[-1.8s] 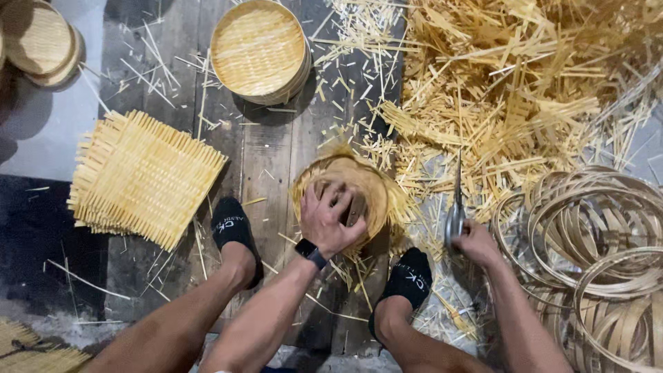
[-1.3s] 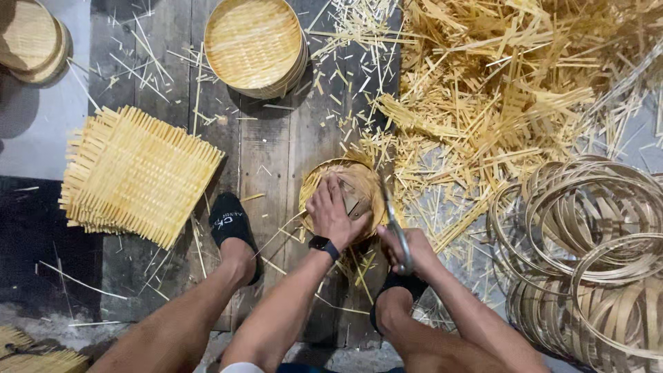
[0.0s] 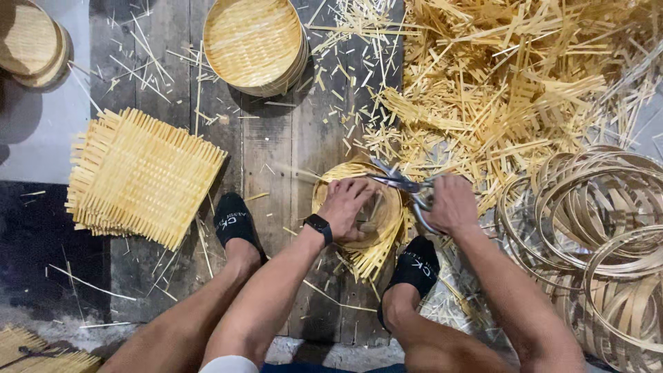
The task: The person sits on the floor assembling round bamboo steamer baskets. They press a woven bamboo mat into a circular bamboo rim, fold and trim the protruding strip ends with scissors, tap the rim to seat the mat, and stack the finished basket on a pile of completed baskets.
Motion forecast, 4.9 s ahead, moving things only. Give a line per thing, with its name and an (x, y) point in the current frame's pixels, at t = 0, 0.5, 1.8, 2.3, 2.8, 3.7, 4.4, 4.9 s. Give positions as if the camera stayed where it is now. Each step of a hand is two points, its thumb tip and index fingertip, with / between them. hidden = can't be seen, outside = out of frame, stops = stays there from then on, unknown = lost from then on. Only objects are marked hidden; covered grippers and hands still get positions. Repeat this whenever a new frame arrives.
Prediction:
large metal scissors: (407, 186) (418, 189) (420, 185) (416, 183) (422, 181) (412, 177) (415, 187) (410, 179)
left hand: (360, 234)/(374, 180) (365, 222)/(346, 174) (372, 227)/(345, 171) (359, 237)/(364, 176) (379, 220)/(351, 172) (391, 211)/(360, 174) (381, 233)/(373, 180) (366, 236)/(374, 189)
right hand: (424, 202)/(442, 191) (428, 199)/(446, 187) (428, 190)/(443, 183) (439, 189)/(443, 179) (441, 194)/(451, 177) (427, 188)/(441, 181) (426, 192)/(441, 175) (422, 192)/(435, 181)

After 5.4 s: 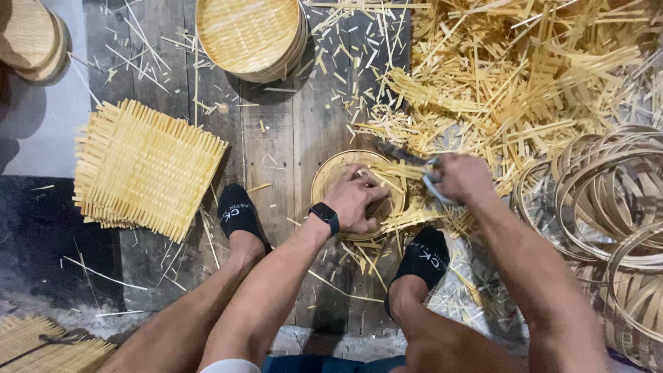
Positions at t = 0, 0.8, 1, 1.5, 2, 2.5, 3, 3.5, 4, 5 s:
large metal scissors: (420, 164) (511, 106) (488, 121) (465, 156) stops
round wooden mold with handle: (358, 195) (350, 181) (349, 183) (351, 195) (360, 200) (358, 198) (363, 190) (364, 188) (357, 184) (390, 168)
round woven bamboo basket: (358, 195) (351, 180) (350, 182) (353, 194) (361, 198) (359, 197) (363, 190) (363, 188) (355, 184) (384, 158)
left hand: (372, 225)/(385, 194) (370, 187)/(345, 145) (368, 189)/(348, 150) (371, 162)/(363, 148) (389, 162)/(380, 151) (328, 172)/(322, 169) (330, 198)/(338, 202) (340, 217)/(345, 213) (330, 193)/(327, 188) (354, 157)/(359, 149)
right hand: (429, 176)/(445, 170) (493, 119)/(530, 133) (467, 130)/(494, 151) (393, 194)/(398, 188) (401, 197)/(405, 197) (400, 207)/(403, 206) (398, 214)/(393, 215) (392, 217)/(388, 214) (392, 198)/(414, 174) (383, 189)/(382, 181)

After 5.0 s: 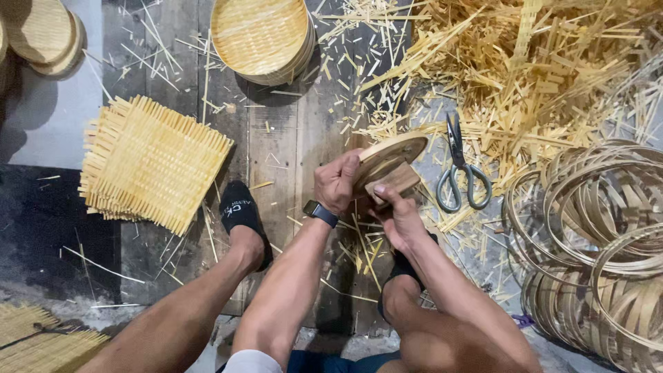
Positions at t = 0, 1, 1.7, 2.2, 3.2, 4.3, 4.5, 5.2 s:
round wooden mold with handle: (388, 171) (404, 207) (407, 203) (389, 196) (363, 183) (363, 183) (358, 178) (352, 172)
round woven bamboo basket: (383, 161) (348, 155) (310, 165) (356, 170) (256, 16) (255, 22) stops
square woven bamboo mat: (162, 166) (162, 166) (162, 166) (162, 166) (162, 166) (162, 166) (159, 157) (148, 158)
left hand: (354, 157)/(360, 151) (308, 139)/(312, 141) (260, 134)/(275, 145) (322, 126)/(324, 131) (266, 74)/(276, 65) (211, 187)/(181, 169) (208, 191)/(193, 178) (150, 187)/(141, 175)
right hand: (381, 190)/(380, 183) (450, 212)/(410, 196) (452, 212)/(445, 200) (405, 207)/(413, 191) (408, 237)/(407, 230) (411, 219)/(409, 208) (395, 203)/(390, 197) (413, 211)/(403, 210)

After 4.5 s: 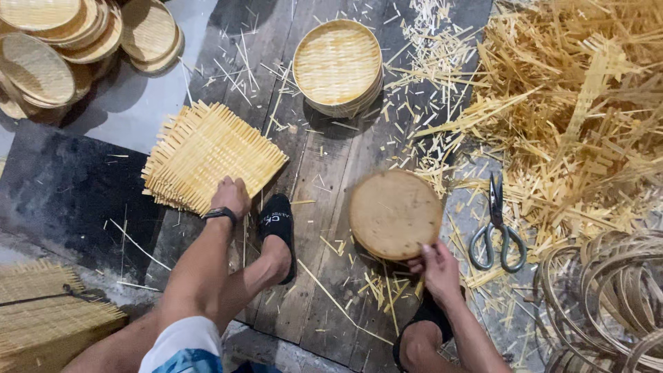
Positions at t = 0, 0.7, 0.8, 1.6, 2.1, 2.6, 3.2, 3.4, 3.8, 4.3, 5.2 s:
square woven bamboo mat: (220, 157) (213, 156) (209, 153) (244, 117) (390, 212) stops
thin bamboo hoop: hidden hidden hidden hidden hidden outside outside outside outside outside (450, 333)
left hand: (250, 197)/(239, 182) (205, 182)/(200, 170) (201, 180)/(194, 167) (258, 178)/(256, 155) (351, 216)/(331, 196) (330, 206)/(327, 200) (317, 182)/(295, 167) (311, 178)/(290, 163) (317, 177)/(300, 161) (430, 216)/(435, 196) (428, 192)/(416, 244)
right hand: (426, 247)/(420, 241) (442, 259)/(430, 257) (442, 259)/(430, 257) (456, 254)/(439, 249) (430, 226)/(434, 220) (427, 226)/(439, 217) (615, 344)/(650, 345) outside outside outside (433, 248)/(443, 248)

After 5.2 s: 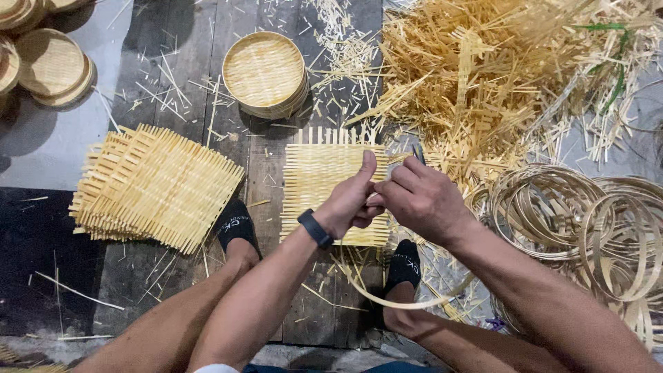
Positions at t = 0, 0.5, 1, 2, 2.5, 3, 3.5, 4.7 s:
square woven bamboo mat: (335, 190) (335, 190) (335, 190) (335, 190) (335, 190) (335, 190) (348, 188) (339, 199)
thin bamboo hoop: (404, 243) (375, 193) (365, 210) (335, 197) (336, 195) (338, 199) (342, 191) (339, 195)
left hand: (365, 151)/(366, 199) (314, 149)/(336, 156) (320, 150)/(314, 168) (296, 192)/(291, 188) (297, 193)/(292, 191) (300, 196)/(295, 194) (335, 158)/(334, 152) (334, 155)/(326, 164)
right hand: (379, 194)/(386, 191) (423, 146)/(414, 152) (414, 158)/(409, 181) (377, 191)/(381, 186) (377, 190)/(382, 185) (379, 196)/(382, 194) (314, 242)/(318, 204) (356, 160)/(357, 174)

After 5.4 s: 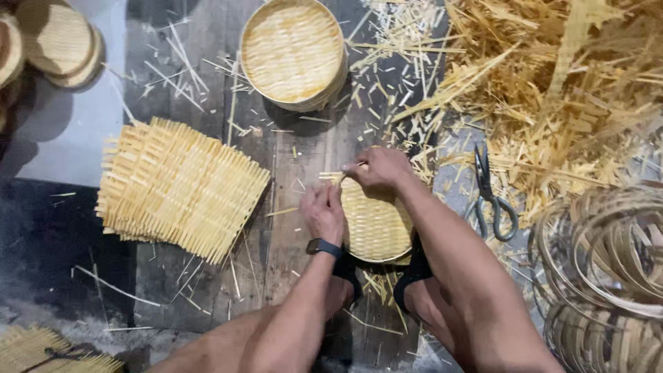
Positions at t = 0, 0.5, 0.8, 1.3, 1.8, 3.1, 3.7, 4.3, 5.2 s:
large metal scissors: (487, 194) (487, 194) (487, 194) (480, 190) (486, 227) (464, 244) (446, 213) (446, 204) (428, 195)
round wooden mold with handle: hidden hidden hidden (375, 219) (383, 211) (386, 213) (395, 214) (389, 216) (383, 217)
square woven bamboo mat: (373, 216) (368, 213) (377, 208) (376, 219) (382, 212) (385, 216) (394, 218) (385, 218) (381, 217)
thin bamboo hoop: (373, 214) (368, 211) (377, 208) (375, 220) (380, 213) (384, 215) (394, 216) (385, 218) (381, 217)
left hand: (333, 182)/(329, 182) (333, 177)/(329, 182) (378, 180)/(372, 152) (353, 255)/(355, 235) (403, 230)/(369, 186) (402, 228)/(395, 190) (405, 237)/(406, 192) (390, 241)/(412, 201) (395, 244)/(404, 202)
right hand: (345, 171)/(359, 167) (345, 157)/(357, 158) (514, 192)/(531, 179) (469, 225)/(493, 212) (466, 250)/(481, 246) (454, 255)/(472, 252) (459, 232)/(475, 223) (452, 217)/(473, 209) (442, 210)/(461, 202)

